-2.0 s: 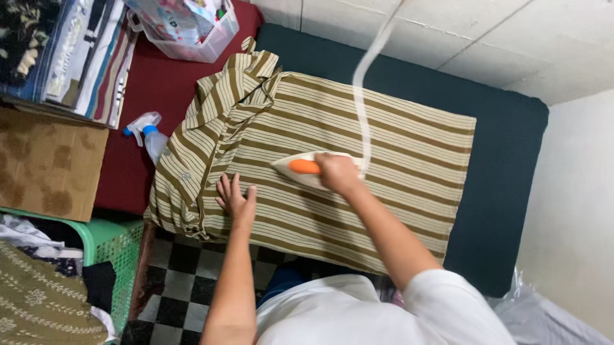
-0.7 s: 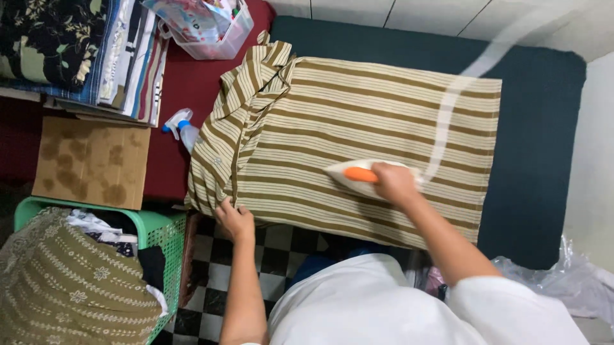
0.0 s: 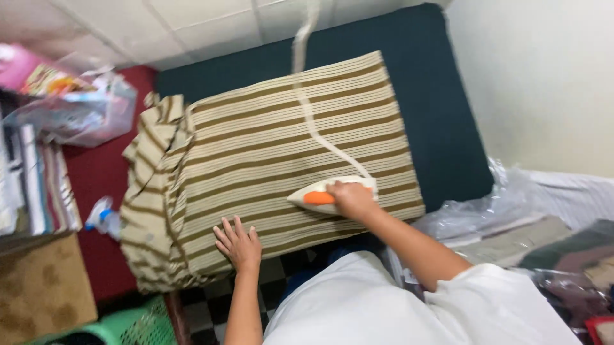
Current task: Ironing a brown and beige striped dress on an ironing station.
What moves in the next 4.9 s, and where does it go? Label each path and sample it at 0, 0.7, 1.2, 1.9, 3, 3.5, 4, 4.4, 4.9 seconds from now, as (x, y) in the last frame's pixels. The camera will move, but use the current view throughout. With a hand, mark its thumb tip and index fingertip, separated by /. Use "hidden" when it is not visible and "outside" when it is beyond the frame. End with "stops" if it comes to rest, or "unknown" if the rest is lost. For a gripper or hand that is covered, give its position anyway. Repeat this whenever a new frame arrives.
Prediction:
white iron with orange handle: (328, 197) (395, 169) (394, 118) (388, 84) (229, 107) (337, 81) (338, 100) (254, 138) (343, 120)
left hand: (253, 228)/(235, 216) (287, 206)/(271, 190) (289, 208)/(273, 193) (290, 204)/(274, 189) (288, 204)/(270, 190) (292, 202)/(274, 189) stops
right hand: (337, 198)/(332, 193) (409, 173)/(413, 167) (404, 118)/(409, 113) (397, 83)/(404, 76) (240, 103)/(232, 98) (344, 78)/(340, 64) (346, 92)/(348, 86) (263, 132)/(258, 129) (353, 117)/(350, 108)

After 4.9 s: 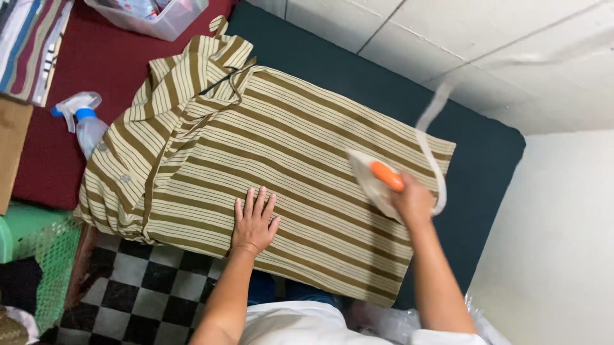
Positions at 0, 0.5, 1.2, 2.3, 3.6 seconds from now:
white iron with orange handle: (382, 184) (386, 213) (239, 232) (267, 282) (426, 220)
left hand: (279, 218)/(273, 194) (234, 232)/(222, 210) (191, 236)/(177, 224) (178, 227)/(181, 216) (279, 216)/(279, 193)
right hand: (393, 188)/(397, 179) (405, 211)/(407, 208) (241, 209)/(238, 200) (262, 249)/(260, 241) (424, 222)/(431, 221)

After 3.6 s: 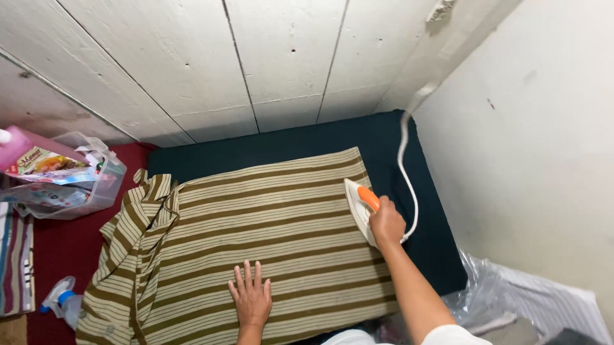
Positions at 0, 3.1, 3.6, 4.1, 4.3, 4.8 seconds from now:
white iron with orange handle: (365, 209) (395, 147) stops
brown and beige striped dress: (240, 254) outside (290, 250) (219, 178) (246, 239) (242, 232)
left hand: (269, 281)/(257, 262) (89, 313)/(82, 304) outside outside outside outside

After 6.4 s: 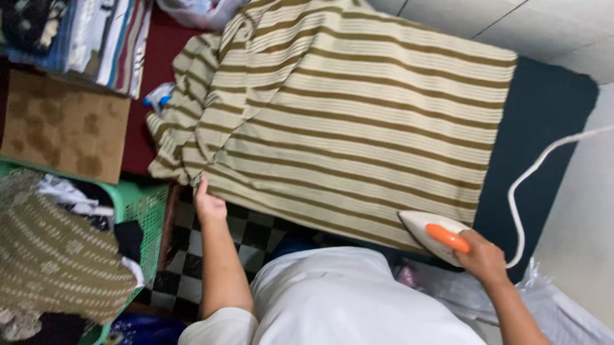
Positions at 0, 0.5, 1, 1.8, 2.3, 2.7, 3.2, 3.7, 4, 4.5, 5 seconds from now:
white iron with orange handle: (441, 238) (327, 217) (293, 204) (440, 222) (334, 187) (291, 177) (437, 211) (455, 220) stops
brown and beige striped dress: (336, 120) (344, 120) (334, 114) (345, 121) (352, 122) (341, 117) (332, 126) (343, 123) (337, 118) stops
left hand: (202, 177)/(204, 169) (203, 180)/(198, 173) (205, 178)/(203, 168) (200, 169)/(200, 163) (203, 171)/(201, 168) (204, 168)/(203, 168) (200, 174)/(186, 173) (268, 146)/(271, 131) (311, 121)/(311, 109) (313, 106)/(311, 93) (314, 110)/(310, 95)
right hand: (455, 245)/(459, 236) (340, 224)/(337, 214) (301, 210)/(299, 204) (456, 230)/(460, 219) (343, 192)/(340, 187) (300, 180)/(299, 177) (448, 221)/(454, 210) (504, 155)/(511, 155) (512, 94)/(525, 94) (518, 71)/(527, 73) (509, 112)/(527, 107)

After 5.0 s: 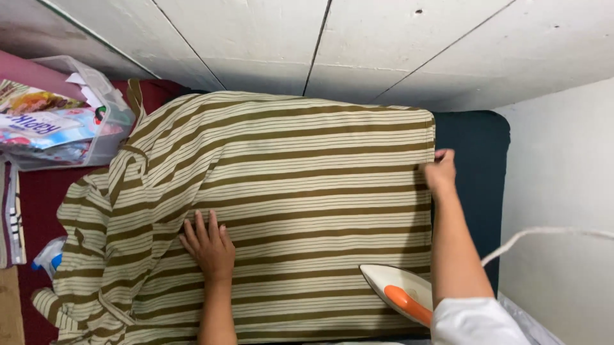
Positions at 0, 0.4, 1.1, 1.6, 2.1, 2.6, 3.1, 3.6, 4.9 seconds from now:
white iron with orange handle: (403, 297) (403, 297) (325, 269) (216, 278) (374, 255) (377, 244) (218, 248) (342, 234) (345, 200)
brown and beige striped dress: (259, 220) (259, 220) (273, 210) (249, 229) stops
left hand: (223, 228)/(214, 213) (169, 286)/(152, 278) (123, 312)/(109, 307) (135, 325)/(78, 343) (211, 278)/(187, 262) (210, 277)/(184, 265) (216, 272)/(187, 263) (236, 259)/(212, 245) (247, 256)/(223, 242)
right hand: (423, 163)/(438, 155) (401, 261)/(407, 245) (331, 281)/(335, 270) (218, 284)/(216, 281) (384, 267)/(387, 250) (389, 252)/(392, 244) (222, 251)/(220, 247) (354, 244)/(359, 229) (357, 204)/(357, 190)

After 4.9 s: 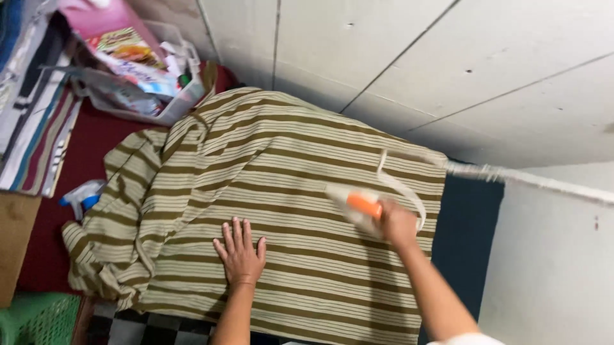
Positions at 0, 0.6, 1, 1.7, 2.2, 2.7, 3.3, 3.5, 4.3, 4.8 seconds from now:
white iron with orange handle: (364, 210) (320, 238) (284, 181) (337, 179) (408, 185) (447, 195) (354, 191) (301, 195) (396, 235) (430, 261)
left hand: (262, 239)/(244, 220) (257, 238)/(238, 220) (260, 239)/(242, 220) (259, 239)/(244, 219) (260, 238)/(245, 220) (261, 239)/(246, 221) (257, 238)/(239, 219) (251, 240)/(232, 223) (151, 294)/(131, 296) (136, 291)/(137, 290)
right hand: (375, 215)/(378, 203) (328, 243)/(331, 224) (298, 179)/(300, 178) (349, 180)/(353, 176) (418, 186)/(427, 185) (456, 196)/(468, 196) (362, 194)/(367, 188) (309, 199)/(307, 191) (404, 242)/(410, 231) (443, 262)/(447, 260)

